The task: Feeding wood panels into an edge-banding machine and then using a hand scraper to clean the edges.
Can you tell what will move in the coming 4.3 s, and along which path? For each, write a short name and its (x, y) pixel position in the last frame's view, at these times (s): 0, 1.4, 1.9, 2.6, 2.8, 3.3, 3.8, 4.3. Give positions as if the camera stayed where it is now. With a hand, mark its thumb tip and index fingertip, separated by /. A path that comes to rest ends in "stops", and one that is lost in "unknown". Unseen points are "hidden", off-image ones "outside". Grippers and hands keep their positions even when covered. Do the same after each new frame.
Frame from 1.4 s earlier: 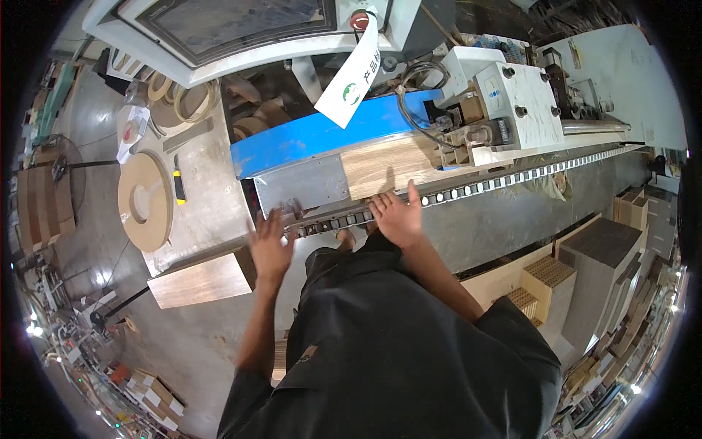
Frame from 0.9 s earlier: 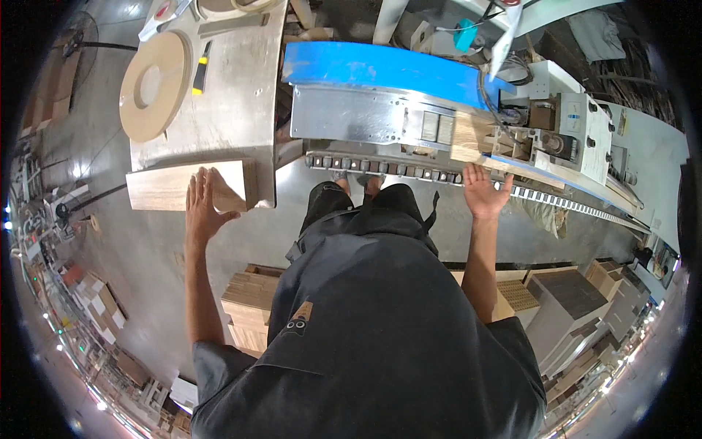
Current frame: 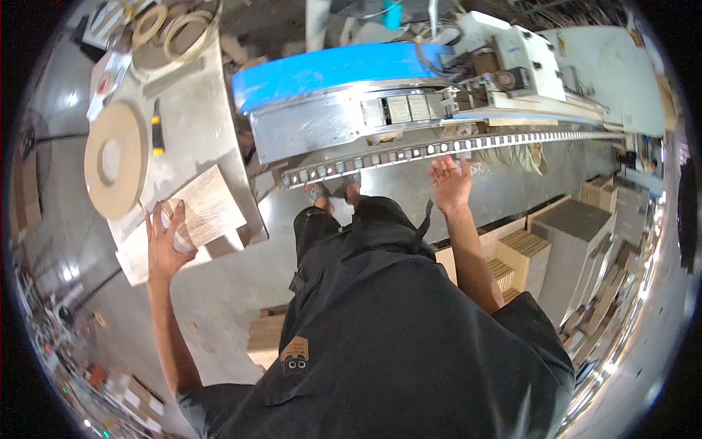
oak-grain wood panel: (181, 223) (368, 108) (362, 114) (369, 115) (385, 112) (426, 112) (460, 116) (496, 121)
right hand: (463, 157)/(443, 155) (423, 126)/(397, 133) (420, 129)/(398, 138) (439, 130)/(407, 139) (460, 128)/(426, 137) (496, 134)/(467, 131) (425, 157)/(429, 145) (410, 166)/(416, 146)

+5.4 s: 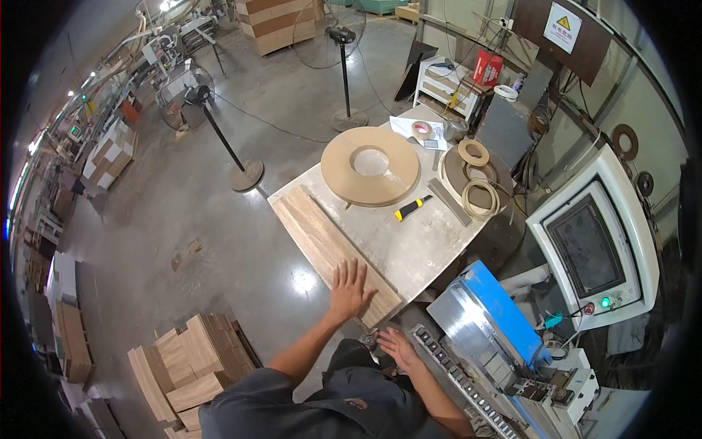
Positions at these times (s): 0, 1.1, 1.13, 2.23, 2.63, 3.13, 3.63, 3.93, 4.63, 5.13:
oak-grain wood panel: (332, 252) (470, 350) (472, 352) (506, 362) (514, 374) (527, 396) (538, 404) (539, 415) (539, 415) hidden
oak-grain wood panel: hidden (340, 263) (340, 263) (340, 263) (340, 263) (340, 263) (340, 263) (340, 263) (340, 264) (349, 273)
left hand: (375, 289)/(362, 263) (442, 367)/(467, 350) (444, 367)/(469, 351) (438, 337)/(459, 330) (457, 361)/(480, 353) (456, 357)/(477, 352) (479, 380)/(496, 361) (458, 339)/(463, 318) (367, 276)/(351, 252) (382, 303)/(378, 277)
right hand: (392, 330)/(387, 329) (481, 388)/(475, 381) (482, 388)/(476, 381) (491, 391)/(470, 378) (507, 409)/(486, 397) outside/(488, 435) (497, 425)/(494, 418) (494, 412)/(489, 405) (420, 341)/(412, 338) (383, 325)/(375, 324)

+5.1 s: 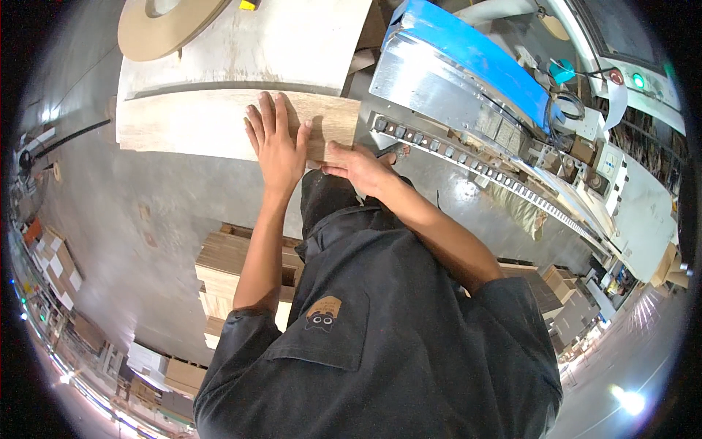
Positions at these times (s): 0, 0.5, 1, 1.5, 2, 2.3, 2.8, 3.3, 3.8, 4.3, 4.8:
oak-grain wood panel: (236, 125) (387, 104) (477, 120) (509, 132) (533, 143) (542, 156) (562, 184) (585, 208) (570, 212) (599, 250) (599, 250)
oak-grain wood panel: hidden (203, 122) (203, 122) (203, 122) (203, 122) (203, 122) (203, 122) (203, 122) (221, 126) (262, 88) (407, 93)
left hand: (308, 121)/(277, 94) (359, 136)/(365, 84) (415, 119)/(439, 92) (409, 115)/(436, 88) (411, 117)/(439, 93) (435, 128)/(460, 105) (473, 142)/(495, 123) (348, 121)/(344, 87) (257, 163)/(274, 99) (279, 120)/(295, 62) (403, 126)/(450, 106)
right hand: (329, 143)/(322, 144) (458, 146)/(443, 138) (493, 153)/(481, 144) (499, 151)/(472, 140) (504, 157)/(475, 143) (513, 164)/(485, 148) (516, 168)/(494, 153) (522, 161)/(498, 137) (537, 182)/(514, 160) (513, 196)/(504, 178) (504, 173)/(496, 162)

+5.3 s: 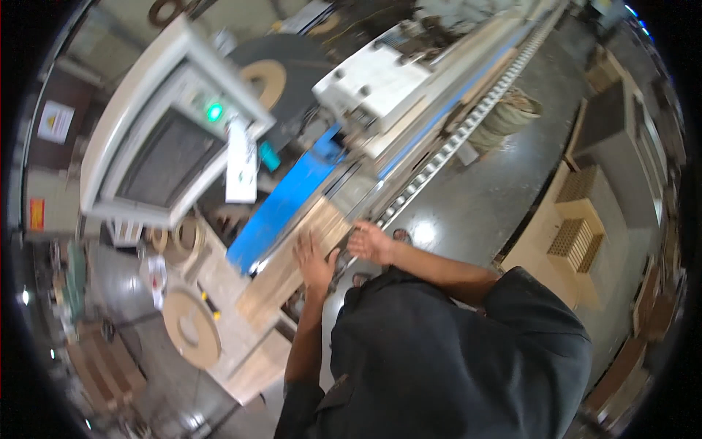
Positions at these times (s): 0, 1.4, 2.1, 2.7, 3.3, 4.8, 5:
oak-grain wood panel: (294, 263) (333, 223) (371, 183) (413, 158) (451, 108) hidden hidden
oak-grain wood panel: (261, 368) (261, 368) (261, 366) (279, 340) (304, 284) (298, 220) (301, 216)
left hand: (333, 253)/(310, 234) (357, 226)/(337, 206) (298, 329)/(267, 316) (286, 364)/(264, 342) (328, 274)/(319, 235) (309, 274)/(298, 255) (320, 267)/(306, 246)
right hand: (352, 223)/(348, 237) (408, 176)/(393, 183) (413, 158)/(391, 170) (403, 161)/(397, 164) (365, 213)/(364, 224) (377, 200)/(352, 202) (383, 187)/(372, 208)

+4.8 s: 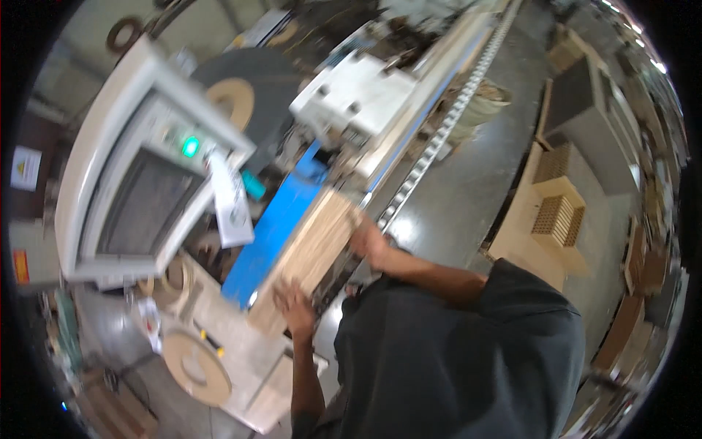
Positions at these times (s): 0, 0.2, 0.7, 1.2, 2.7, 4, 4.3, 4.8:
oak-grain wood panel: (306, 258) (308, 253) (372, 234) (444, 187) (569, 107) (569, 107) hidden hidden
oak-grain wood panel: (274, 397) (274, 397) (274, 397) (274, 397) (274, 397) (274, 397) (274, 397) (294, 373)
left hand: (308, 296)/(294, 280) (318, 288)/(300, 269) (338, 251)/(322, 231) (334, 252)/(321, 232) (307, 312)/(289, 311) (303, 378)/(270, 365) (304, 377)/(281, 365) (296, 375)/(271, 363)
right hand: (365, 212)/(340, 217) (370, 199)/(360, 220) (384, 176)/(373, 194) (359, 186)/(345, 198) (398, 187)/(388, 190) (392, 224)/(385, 229) stops

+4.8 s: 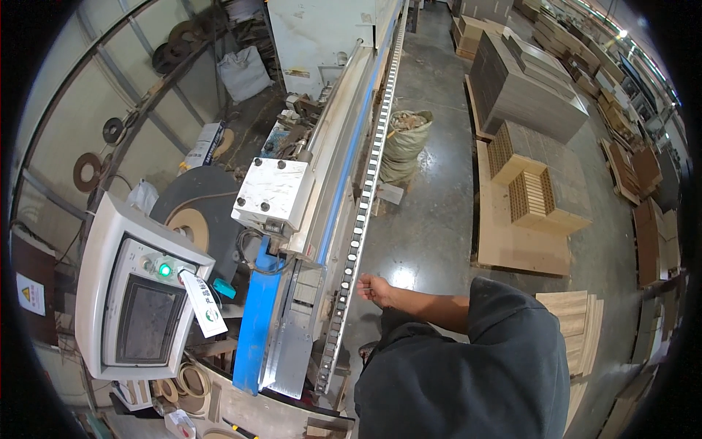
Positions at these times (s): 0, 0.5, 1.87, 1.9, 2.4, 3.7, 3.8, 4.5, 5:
oak-grain wood panel: (320, 434) (309, 421) (295, 348) (294, 347) (300, 328) (332, 231) (343, 217) (397, 103) hidden
left hand: outside/(307, 435) (326, 414)/(293, 408) (310, 376)/(290, 366) (309, 377)/(290, 366) (325, 336)/(300, 328) (333, 373)/(313, 369) (360, 336)/(343, 327) (416, 224)/(406, 225) (462, 52)/(459, 52)
right hand: (360, 275)/(356, 281) (359, 273)/(354, 279) (323, 298)/(321, 309) (325, 296)/(320, 308) (341, 245)/(344, 264) (336, 217)/(329, 232) (342, 209)/(334, 225) (449, 102)/(443, 98) (515, 107)/(514, 110)

